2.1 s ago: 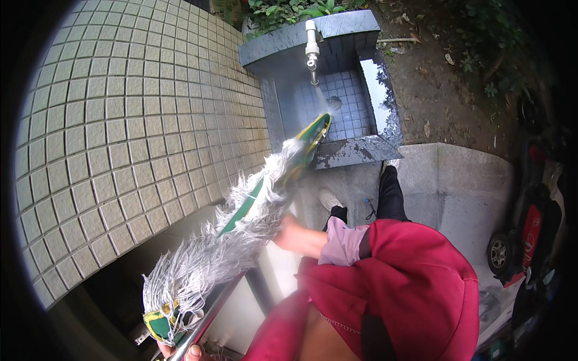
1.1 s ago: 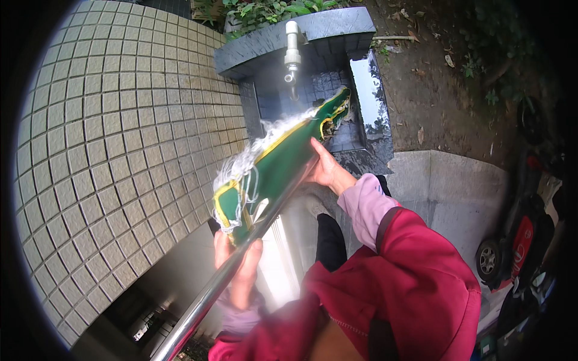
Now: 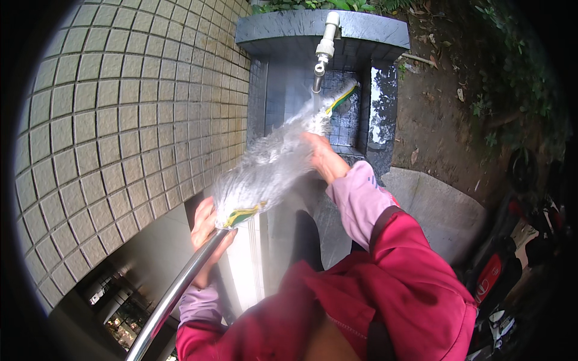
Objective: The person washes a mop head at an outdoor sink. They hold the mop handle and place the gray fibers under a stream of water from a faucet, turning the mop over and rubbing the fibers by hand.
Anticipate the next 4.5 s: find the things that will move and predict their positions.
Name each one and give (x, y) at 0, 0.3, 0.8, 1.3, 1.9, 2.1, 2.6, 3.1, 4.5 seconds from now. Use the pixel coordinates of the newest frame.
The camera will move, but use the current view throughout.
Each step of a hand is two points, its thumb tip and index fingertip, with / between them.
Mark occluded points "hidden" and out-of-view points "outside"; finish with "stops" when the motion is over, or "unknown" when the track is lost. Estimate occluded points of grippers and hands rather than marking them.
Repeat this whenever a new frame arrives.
green flat mop with gray fibers and metal handle: (280, 161) (316, 151) (271, 166) (299, 181) (279, 198) (282, 202) (276, 209) (274, 205) (264, 200)
left hand: (237, 230)/(226, 208) (276, 229)/(286, 215) (234, 243)/(220, 229) (251, 260)/(257, 257) (227, 280)/(230, 275) (228, 280)/(226, 270) (227, 291)/(227, 281) (228, 288)/(224, 278) (212, 271)/(210, 259)
right hand: (303, 131)/(300, 133) (344, 128)/(331, 133) (302, 140)/(293, 146) (340, 160)/(324, 162) (315, 176)/(305, 180) (320, 179)/(310, 180) (312, 185)/(301, 187) (310, 178)/(298, 183) (301, 178)/(290, 182)

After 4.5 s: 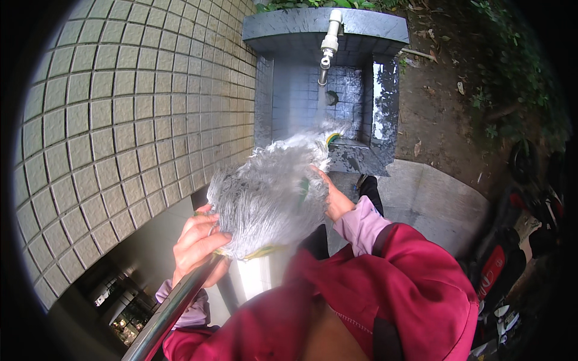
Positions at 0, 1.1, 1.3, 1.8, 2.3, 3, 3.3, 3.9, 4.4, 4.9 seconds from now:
green flat mop with gray fibers and metal handle: (275, 185) (265, 185) (258, 185) (251, 186) (256, 183) (289, 184) (266, 176) (274, 162) (233, 186) (244, 208)
left hand: (227, 252)/(227, 239) (227, 262)/(220, 248) (232, 264)/(218, 248) (212, 265)/(194, 244) (214, 262)/(205, 245) (237, 258)/(232, 244) (223, 254)/(209, 237) (245, 246)/(223, 232) outside/(84, 320) unknown
right hand: (308, 166)/(299, 170) (296, 167)/(288, 171) (288, 162)/(281, 166) (279, 153)/(274, 162) (284, 163)/(276, 168) (320, 166)/(312, 170) (288, 146)/(279, 155) (305, 143)/(284, 152) (296, 170)/(284, 172) (357, 118)/(326, 114)

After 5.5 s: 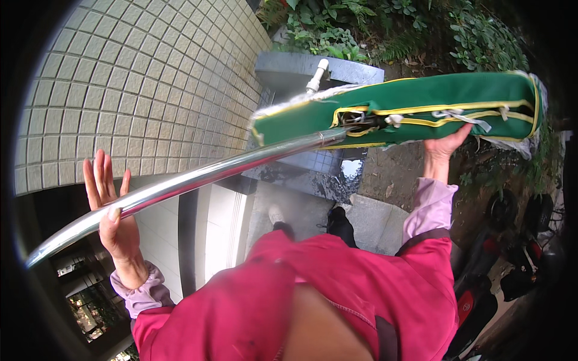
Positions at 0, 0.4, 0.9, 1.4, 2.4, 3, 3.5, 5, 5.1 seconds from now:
green flat mop with gray fibers and metal handle: (370, 117) (318, 112) (285, 124) (338, 106) (323, 101) (279, 108) (275, 125) (284, 162) (271, 162)
left hand: (114, 209)/(88, 158) (242, 173)/(226, 133) (259, 179)/(255, 148) (333, 119)/(330, 119) (299, 112)/(300, 113) (257, 115)/(257, 92) (236, 146)/(241, 124) (256, 201)/(262, 186) (244, 194)/(246, 179)
right hand: (471, 121)/(456, 98) (327, 117)/(330, 111) (319, 93)/(321, 69) (344, 80)/(345, 53) (351, 96)/(363, 75) (316, 138)/(312, 141) (296, 123)/(281, 118) (306, 154)/(288, 150) (294, 151)/(278, 151)

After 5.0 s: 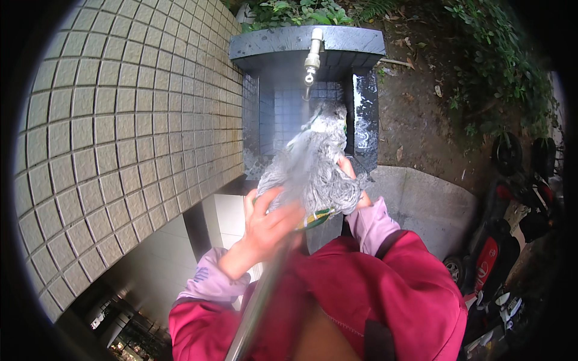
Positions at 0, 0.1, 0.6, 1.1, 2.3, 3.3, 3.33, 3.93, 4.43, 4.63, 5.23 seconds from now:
green flat mop with gray fibers and metal handle: (312, 170) (294, 173) (290, 187) (265, 183) (287, 204) (268, 201) (269, 199) (272, 204) (279, 183) (285, 174) (246, 159)
left hand: (293, 229)/(298, 212) (276, 225)/(275, 209) (271, 246)/(275, 231) (255, 244)/(252, 230) (259, 261)/(260, 247) (248, 268)/(246, 253) (249, 268)/(247, 253) (244, 273)/(241, 260) (257, 252)/(266, 237) (260, 246)/(265, 230) (216, 213)/(200, 190)
right hand: (331, 152)/(306, 151) (314, 151)/(293, 154) (303, 169)/(290, 170) (279, 171)/(268, 173) (305, 187)/(292, 187) (283, 188)/(272, 190) (280, 187)/(269, 190) (291, 189)/(282, 191) (292, 169)/(275, 176) (301, 165)/(291, 167) (262, 145)/(258, 144)

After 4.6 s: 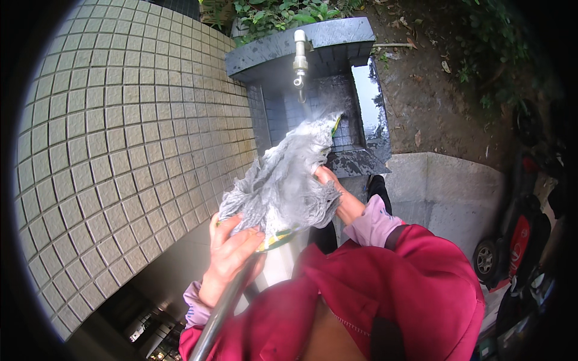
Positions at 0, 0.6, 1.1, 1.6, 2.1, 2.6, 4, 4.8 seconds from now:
green flat mop with gray fibers and metal handle: (284, 179) (252, 169) (296, 169) (255, 174) (267, 178) (272, 173) (261, 178) (252, 180)
left hand: (261, 249)/(260, 235) (228, 222)/(211, 204) (280, 226)/(281, 215) (231, 235)/(222, 217) (244, 242)/(235, 226) (248, 241)/(244, 231) (226, 259)/(217, 249) (214, 256)/(202, 241)
right hand: (305, 166)/(297, 170) (267, 153)/(265, 153) (313, 158)/(300, 158) (269, 166)/(268, 165) (284, 176)/(281, 172) (307, 130)/(298, 135) (290, 155)/(284, 154) (282, 161)/(276, 162)

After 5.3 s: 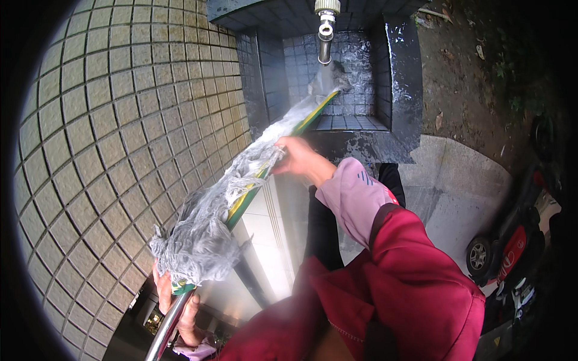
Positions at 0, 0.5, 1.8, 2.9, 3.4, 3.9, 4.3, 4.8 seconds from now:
green flat mop with gray fibers and metal handle: (242, 176) (256, 185) (243, 202) (277, 187) (256, 176) (257, 183) (226, 225) (208, 265)
left hand: (198, 299)/(169, 276) (217, 308)/(187, 287) (209, 335)/(187, 325) (242, 291)/(226, 278) (193, 286)/(173, 262) (198, 312)/(180, 281) (165, 355)/(139, 329) outside/(128, 359)
right hand: (277, 142)/(274, 144) (295, 141)/(286, 136) (276, 169)/(265, 164) (319, 144)/(308, 138) (321, 134)/(322, 133) (301, 149)/(285, 150) (263, 195)/(252, 194) (251, 233)/(234, 224)

